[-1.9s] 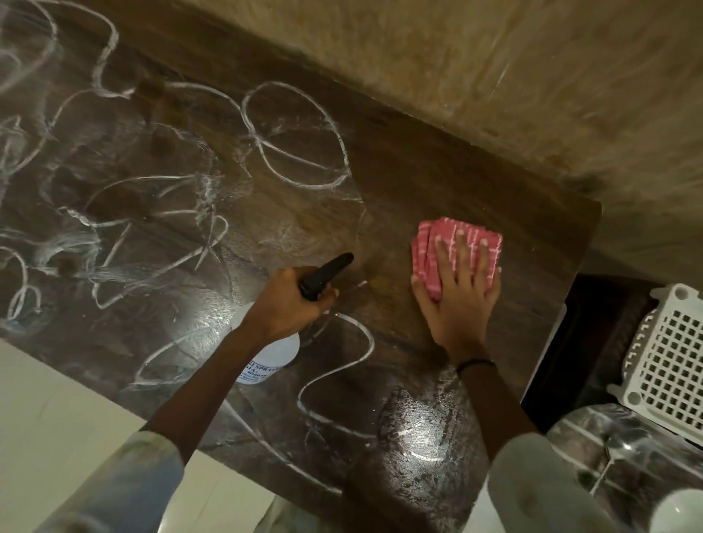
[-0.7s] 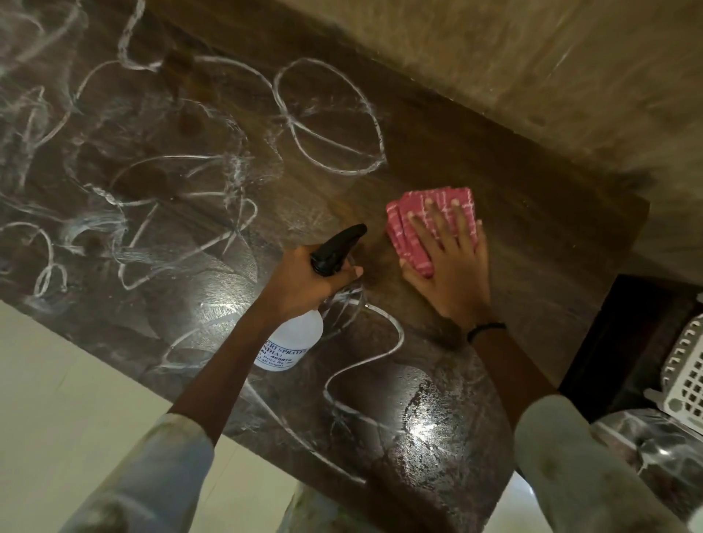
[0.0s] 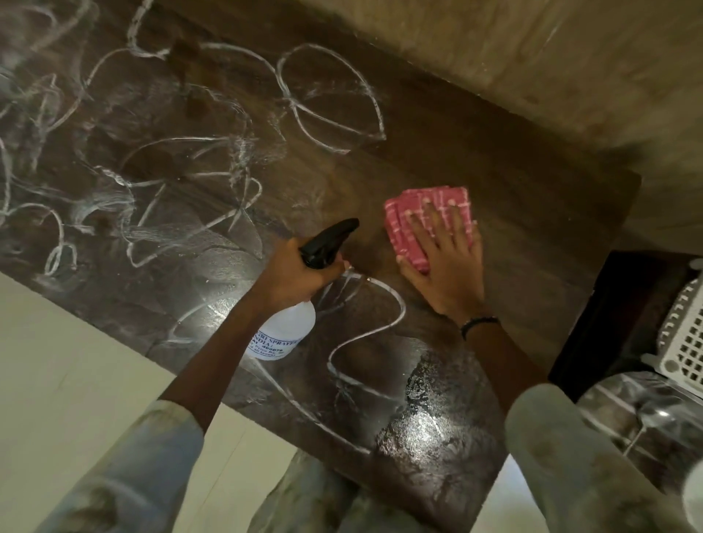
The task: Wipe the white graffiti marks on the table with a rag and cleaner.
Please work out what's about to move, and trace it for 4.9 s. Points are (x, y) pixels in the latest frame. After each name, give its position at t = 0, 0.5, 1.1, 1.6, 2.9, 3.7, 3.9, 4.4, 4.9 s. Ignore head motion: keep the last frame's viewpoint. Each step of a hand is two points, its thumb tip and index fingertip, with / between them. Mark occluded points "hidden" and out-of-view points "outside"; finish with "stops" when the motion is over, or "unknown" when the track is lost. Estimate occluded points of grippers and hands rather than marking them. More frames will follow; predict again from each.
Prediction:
pink checked rag: (428, 224) (479, 308) (388, 309) (410, 285) (361, 243) (301, 259) (339, 297) (297, 285) (398, 355)
white spray bottle with black nozzle: (291, 306) (294, 386) (279, 390) (275, 397) (222, 371) (201, 366) (200, 366) (200, 366) (202, 400)
left hand: (342, 263)/(337, 264) (363, 362)/(354, 357) (332, 347)/(330, 340) (328, 347)/(319, 347) (279, 323)/(269, 328) (261, 318)/(248, 324) (260, 319)/(249, 323) (260, 321)/(246, 329) (275, 372)/(260, 381)
right hand: (399, 258)/(414, 214) (441, 336)/(464, 295) (358, 343)/(372, 297) (369, 312)/(392, 272) (323, 266)/(345, 229) (274, 294)/(287, 251) (314, 335)/(324, 289) (270, 324)/(285, 282) (360, 379)/(388, 338)

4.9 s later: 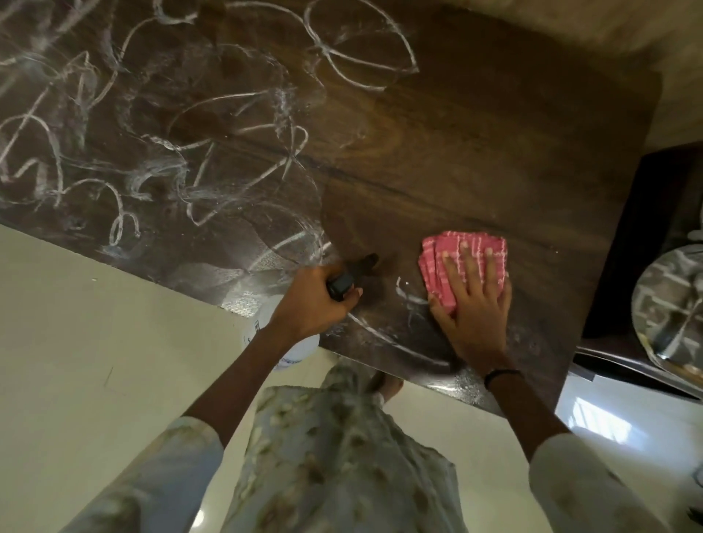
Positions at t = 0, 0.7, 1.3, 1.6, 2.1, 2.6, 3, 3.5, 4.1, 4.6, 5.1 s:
pink checked rag: (464, 267) (466, 288) (457, 286) (414, 333) (425, 277) (389, 258) (384, 309) (334, 323) (356, 291) (264, 294) (231, 259)
white spray bottle with black nozzle: (300, 320) (313, 380) (316, 399) (312, 407) (284, 418) (258, 393) (236, 384) (213, 372) (192, 387) (174, 368) (159, 355)
left hand: (360, 290)/(352, 293) (367, 346)/(361, 350) (367, 351)/(366, 363) (361, 360)/(357, 372) (328, 363)/(321, 372) (308, 340)/(298, 358) (282, 330)/(274, 343) (255, 322)/(251, 328) (244, 335)/(229, 350) (220, 311)/(210, 323) (202, 300)/(194, 309)
right hand: (431, 295)/(449, 256) (427, 310)/(450, 272) (424, 309)/(443, 271) (396, 373)/(397, 331) (392, 302)/(411, 264) (356, 285)/(371, 247) (373, 349)/(368, 308) (327, 366)/(317, 324) (336, 324)/(344, 284) (255, 338)/(246, 302) (221, 297)/(215, 263)

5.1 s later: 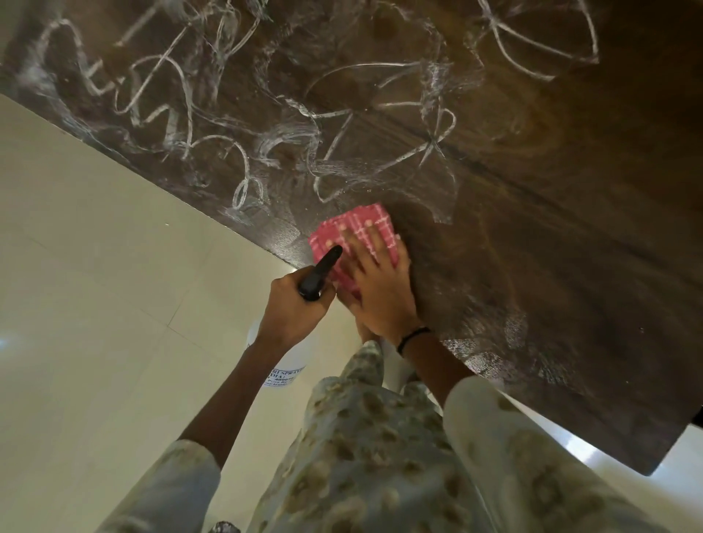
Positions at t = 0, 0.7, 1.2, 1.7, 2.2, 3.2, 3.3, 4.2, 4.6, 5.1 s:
pink checked rag: (354, 244) (335, 251) (475, 259) (484, 228) (427, 217) (510, 143) (510, 143) (437, 119) (523, 68) (545, 117)
white spray bottle with black nozzle: (288, 333) (278, 312) (344, 287) (344, 268) (329, 241) (352, 173) (361, 173) (374, 145) (371, 126) (399, 111)
left hand: (330, 284)/(322, 293) (323, 267)/(315, 273) (402, 253)/(395, 260) (395, 220)/(382, 229) (372, 195)/(366, 201) (414, 141)/(407, 147) (431, 142)/(421, 147) (430, 115)/(417, 119) (431, 89)/(420, 95) (469, 78)/(458, 87)
right hand: (339, 282)/(337, 245) (324, 294)/(321, 260) (443, 287)/(463, 247) (449, 257)/(471, 214) (412, 257)/(412, 214) (470, 162)/(500, 128) (471, 166)/(500, 130) (409, 158)/(418, 125) (479, 97)/(509, 58) (509, 148)/(533, 110)

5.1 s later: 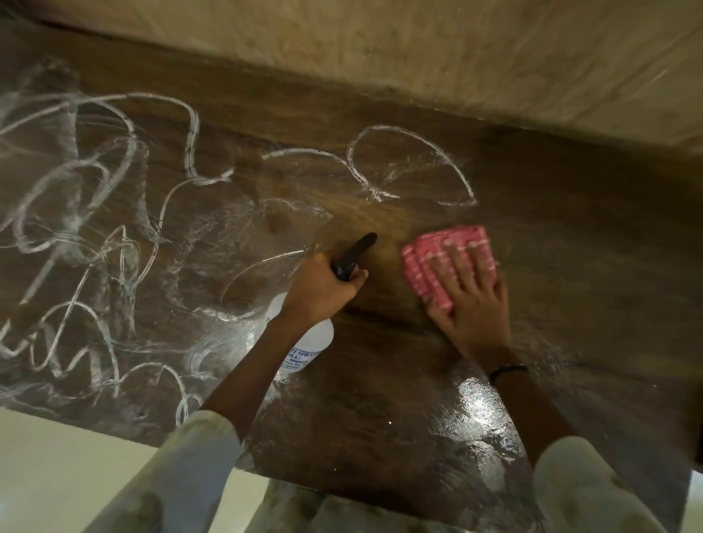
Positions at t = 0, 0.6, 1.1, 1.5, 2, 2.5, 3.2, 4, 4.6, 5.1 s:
pink checked rag: (448, 265) (480, 229) (416, 167) (459, 133) (416, 196) (408, 149) (364, 132) (297, 100) (322, 126) (285, 191)
white spray bottle with black nozzle: (309, 319) (347, 274) (320, 254) (289, 249) (265, 251) (234, 245) (209, 243) (207, 245) (193, 247) (197, 250)
left hand: (364, 270)/(358, 276) (404, 220)/(396, 218) (373, 201)/(368, 200) (337, 197)/(333, 202) (312, 200)/(308, 201) (280, 188)/(274, 187) (256, 183)/(248, 185) (239, 179)/(235, 186) (225, 179)/(213, 191) (219, 181)/(217, 186)
right hand: (426, 301)/(435, 257) (449, 256)/(469, 215) (389, 204)/(402, 161) (424, 161)/(445, 121) (392, 230)/(404, 186) (376, 179)/(394, 139) (335, 164)/(351, 122) (269, 135)/(284, 93) (305, 166)/(310, 122) (279, 233)/(272, 191)

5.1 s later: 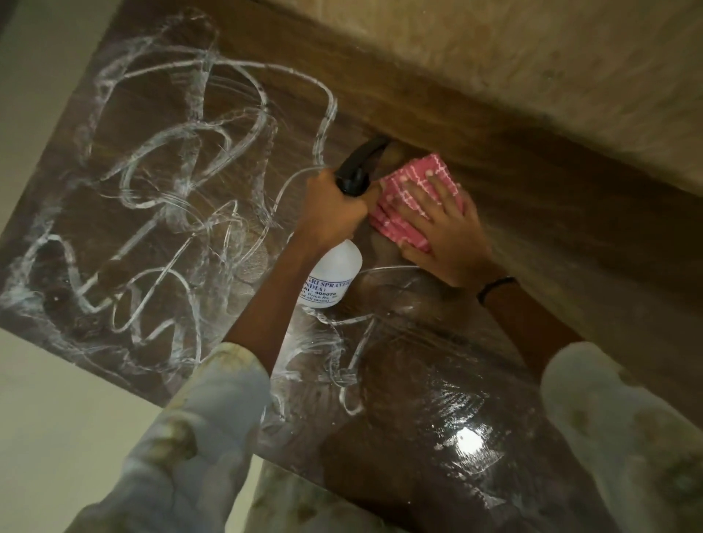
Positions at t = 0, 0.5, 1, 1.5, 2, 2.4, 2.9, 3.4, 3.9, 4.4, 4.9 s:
pink checked rag: (415, 201) (416, 232) (472, 279) (467, 291) (347, 317) (386, 293) (367, 366) (376, 409) (278, 397) (300, 381) (282, 403)
white spray bottle with black nozzle: (333, 248) (326, 275) (284, 404) (281, 441) (280, 448) (265, 466) (239, 504) outside outside outside (141, 525)
left hand: (380, 182)/(369, 185) (386, 223)/(372, 231) (331, 347)/(330, 353) (329, 382)/(325, 399) (320, 382)/(311, 390) (302, 389)/(296, 409) (290, 436)/(278, 459) (278, 494)/(270, 510) (237, 466)/(236, 475) (209, 461)/(199, 478) (185, 451)/(181, 460)
right hand: (400, 243)/(398, 197) (380, 265)/(399, 222) (432, 307)/(456, 265) (433, 319)/(450, 274) (335, 363)/(329, 318) (363, 329)/(367, 281) (351, 408)/(352, 360) (352, 449)/(361, 390) (253, 440)/(259, 382) (281, 422)/(284, 365) (273, 450)/(263, 396)

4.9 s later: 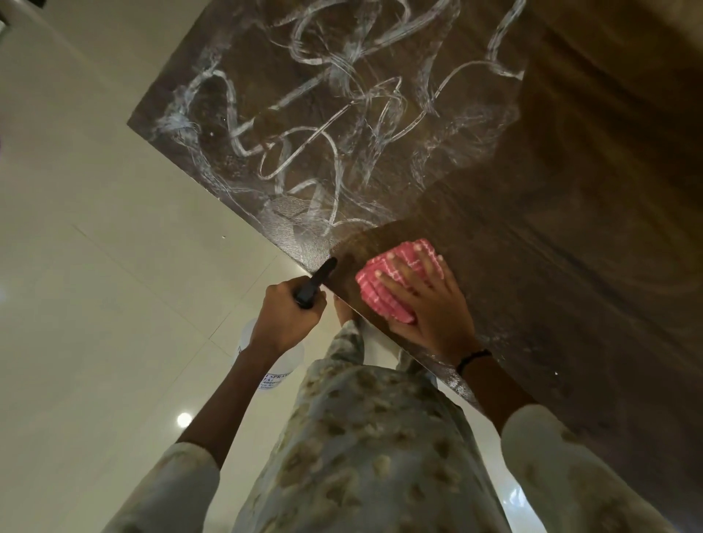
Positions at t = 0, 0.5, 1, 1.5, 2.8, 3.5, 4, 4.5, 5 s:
pink checked rag: (400, 279) (342, 267) (346, 220) (422, 246) (392, 197) (399, 189) (503, 194) (519, 167) (456, 148)
white spray bottle with black nozzle: (279, 339) (268, 330) (263, 302) (291, 276) (320, 222) (324, 199) (378, 174) (369, 151) (355, 131)
left hand: (320, 291)/(314, 299) (313, 285)/(302, 297) (311, 261)/(306, 263) (344, 245)/(340, 247) (368, 184)/(361, 190) (384, 171)/(374, 175) (451, 154)/(435, 156) (443, 130)/(433, 129) (424, 111)/(414, 115)
right hand: (383, 316)/(383, 269) (332, 302)/(326, 263) (322, 248)/(331, 209) (394, 278)/(411, 230) (370, 233)/(374, 190) (370, 222)/(379, 174) (460, 201)/(499, 177) (475, 173)/(513, 150) (424, 181)/(446, 137)

